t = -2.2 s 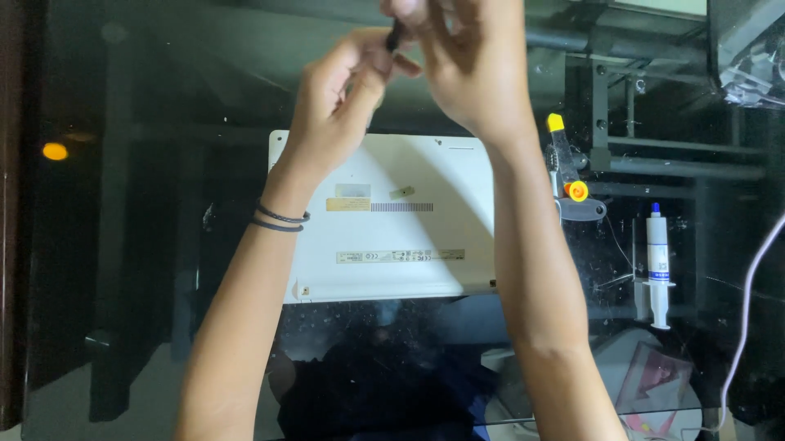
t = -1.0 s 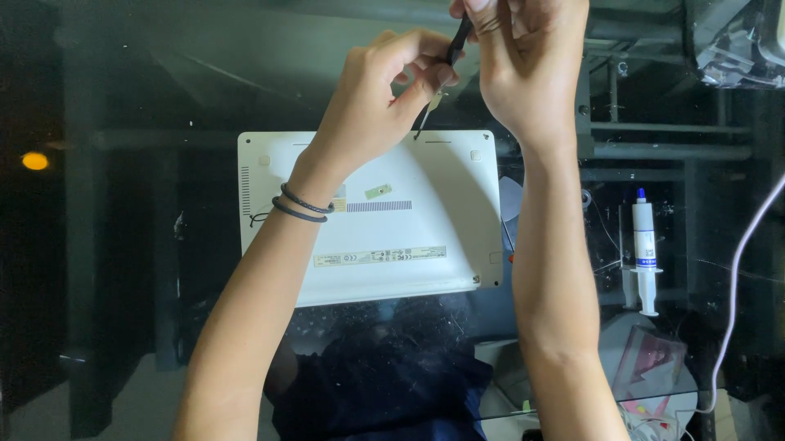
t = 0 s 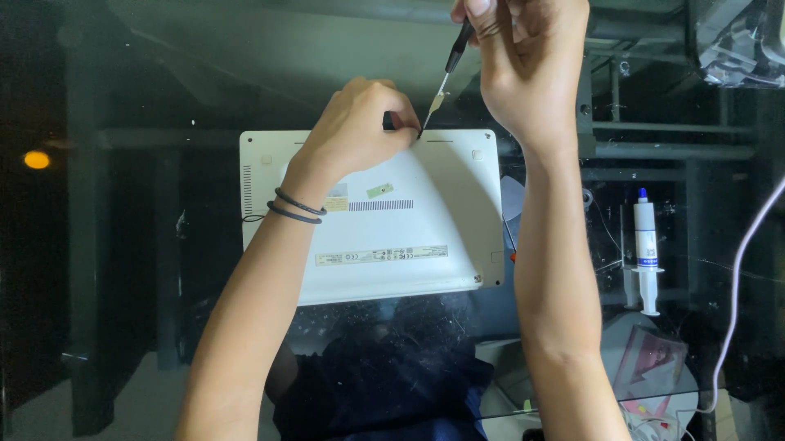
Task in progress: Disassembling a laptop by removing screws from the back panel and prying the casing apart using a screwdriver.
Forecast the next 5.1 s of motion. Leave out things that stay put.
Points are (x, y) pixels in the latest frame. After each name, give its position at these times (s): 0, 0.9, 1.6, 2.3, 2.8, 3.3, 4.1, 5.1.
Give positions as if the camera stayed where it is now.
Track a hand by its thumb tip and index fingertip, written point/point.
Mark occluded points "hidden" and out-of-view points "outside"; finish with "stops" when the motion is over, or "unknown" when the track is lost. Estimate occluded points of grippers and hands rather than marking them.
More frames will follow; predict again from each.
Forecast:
black-handled precision screwdriver: (451, 64) (458, 63) (456, 64) (452, 63) (463, 39) (450, 40) (460, 53) (455, 50)
left hand: (403, 131)/(413, 140) (407, 128)/(414, 138) (405, 127)/(414, 138) (432, 102)/(450, 82) (464, 57)/(467, 43) (451, 54)/(466, 60) (457, 64)/(463, 54) (444, 54)/(464, 51)
right hand: outside/(467, 14) outside/(481, 5) outside/(478, 6) outside/(484, 18) outside/(496, 11) outside/(468, 24) outside/(512, 25) unknown

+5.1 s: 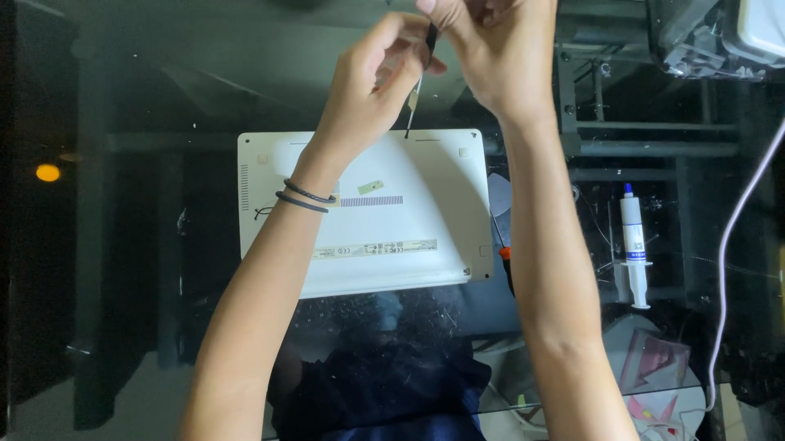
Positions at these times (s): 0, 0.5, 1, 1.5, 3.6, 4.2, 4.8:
black-handled precision screwdriver: (429, 47) (427, 50) (431, 44) (430, 45) (553, 108) (548, 99) (547, 94)
left hand: (419, 50)/(439, 48) (439, 63)/(434, 55) (429, 59)/(442, 56) (421, 57)/(444, 58) (244, 124)/(266, 125) (379, 158)/(382, 162) (396, 162)/(395, 170)

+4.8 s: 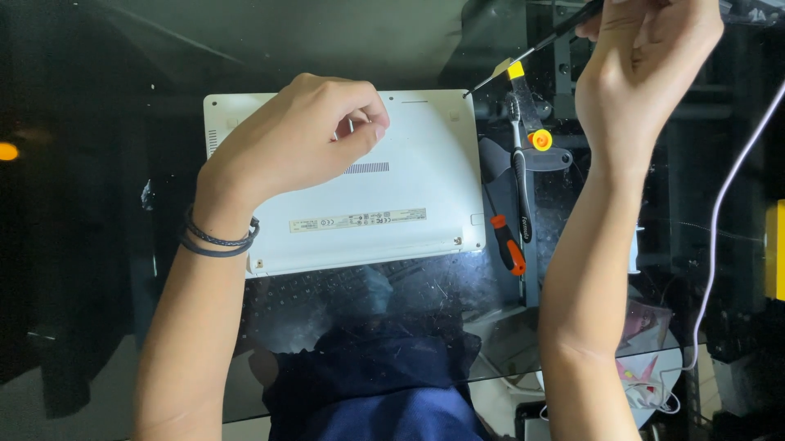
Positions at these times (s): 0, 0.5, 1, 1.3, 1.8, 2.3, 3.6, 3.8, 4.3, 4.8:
black-handled precision screwdriver: (543, 44) (552, 35) (546, 37) (543, 35) (548, 35) (542, 31) outside outside outside outside
left hand: (378, 125)/(377, 135) (377, 128)/(376, 145) (381, 127)/(377, 147) (392, 121)/(390, 140) (430, 87)/(457, 94) (434, 91)/(462, 100) (536, 13)/outside (525, 10)/(535, 17) (528, 7)/outside (529, 12)/(540, 4)

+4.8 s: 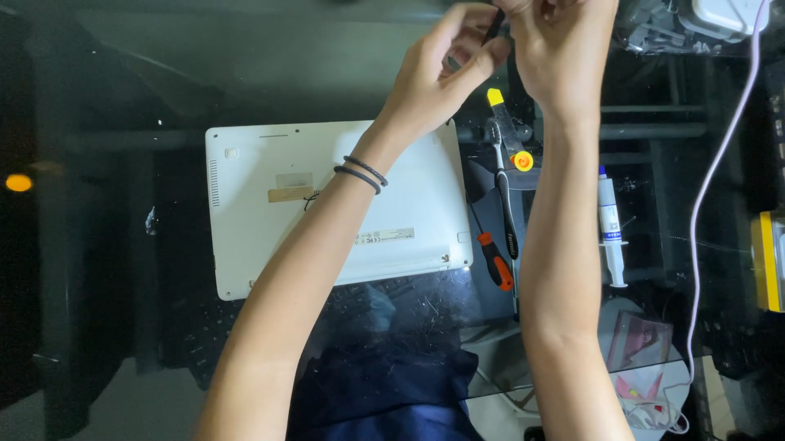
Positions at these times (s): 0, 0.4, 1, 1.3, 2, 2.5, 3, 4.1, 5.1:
black-handled precision screwdriver: (493, 29) (489, 34) (497, 37) (508, 50) (535, 256) (536, 319) (501, 299) (468, 282) (466, 281)
left hand: (492, 50)/(503, 42) (501, 50)/(497, 46) (495, 44)/(506, 66) (504, 64)/(523, 73) (453, 240)/(464, 245) (426, 268)/(459, 234) (405, 235)/(440, 201) (392, 227)/(435, 189) (402, 229)/(435, 198)

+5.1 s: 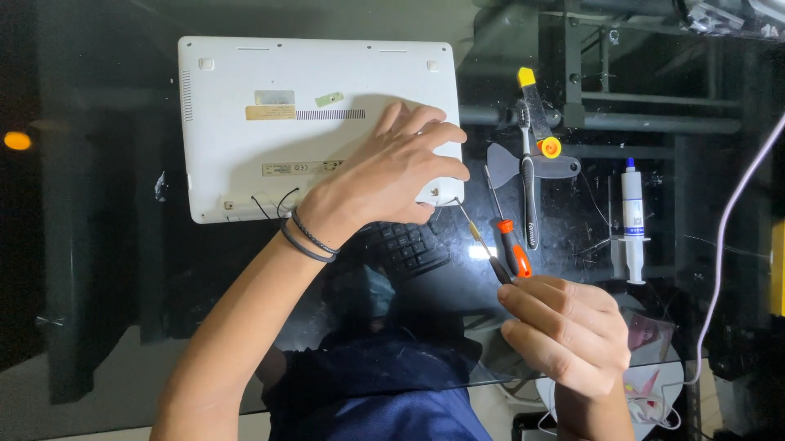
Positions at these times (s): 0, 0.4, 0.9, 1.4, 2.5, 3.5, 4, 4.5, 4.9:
black-handled precision screwdriver: (498, 268) (496, 258) (505, 246) (505, 256) (530, 248) (524, 233) (517, 233) (510, 229) (516, 226)
left hand: (422, 210)/(459, 179) (426, 212)/(459, 183) (458, 228)/(483, 196) (506, 255)/(508, 253) (526, 237)/(532, 231) (428, 183)/(457, 162) (433, 189)/(457, 164) (430, 185)/(456, 164) (429, 182)/(456, 161)
right hand: (517, 331)/(511, 328) (507, 304)/(511, 304) (536, 254)/(532, 268) (517, 270)/(521, 264) (528, 246)/(556, 255) (530, 221)/(558, 247) (578, 216)/(551, 241) (555, 213)/(541, 247) (575, 225)/(547, 242)

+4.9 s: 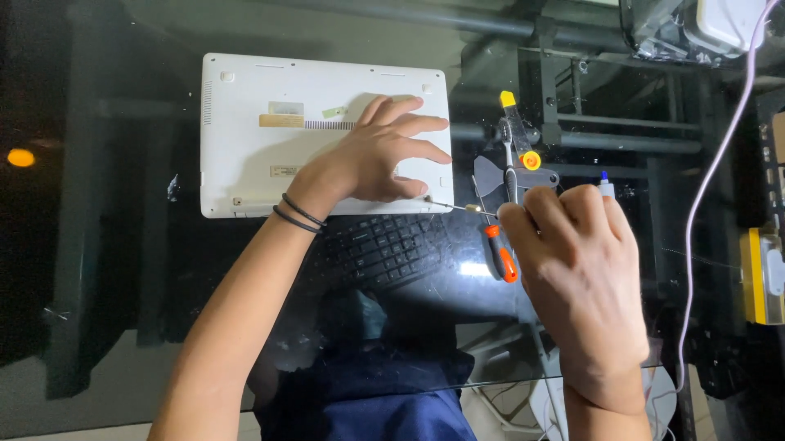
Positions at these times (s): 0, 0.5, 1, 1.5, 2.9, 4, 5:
black-handled precision screwdriver: (498, 216) (498, 218) (493, 218) (525, 213) (484, 199) (486, 193) (474, 170)
left hand: (420, 186)/(445, 168) (425, 188)/(445, 168) (427, 186)/(444, 167) (438, 178)/(451, 160) (415, 195)/(417, 201) (417, 188)/(421, 196) (471, 183)/(484, 204)
right hand: (549, 213)/(525, 228) (559, 205)/(529, 235) (558, 197)/(527, 239) (555, 216)/(559, 214) (492, 201)/(529, 198) (516, 184)/(521, 191) (491, 153)/(484, 153)

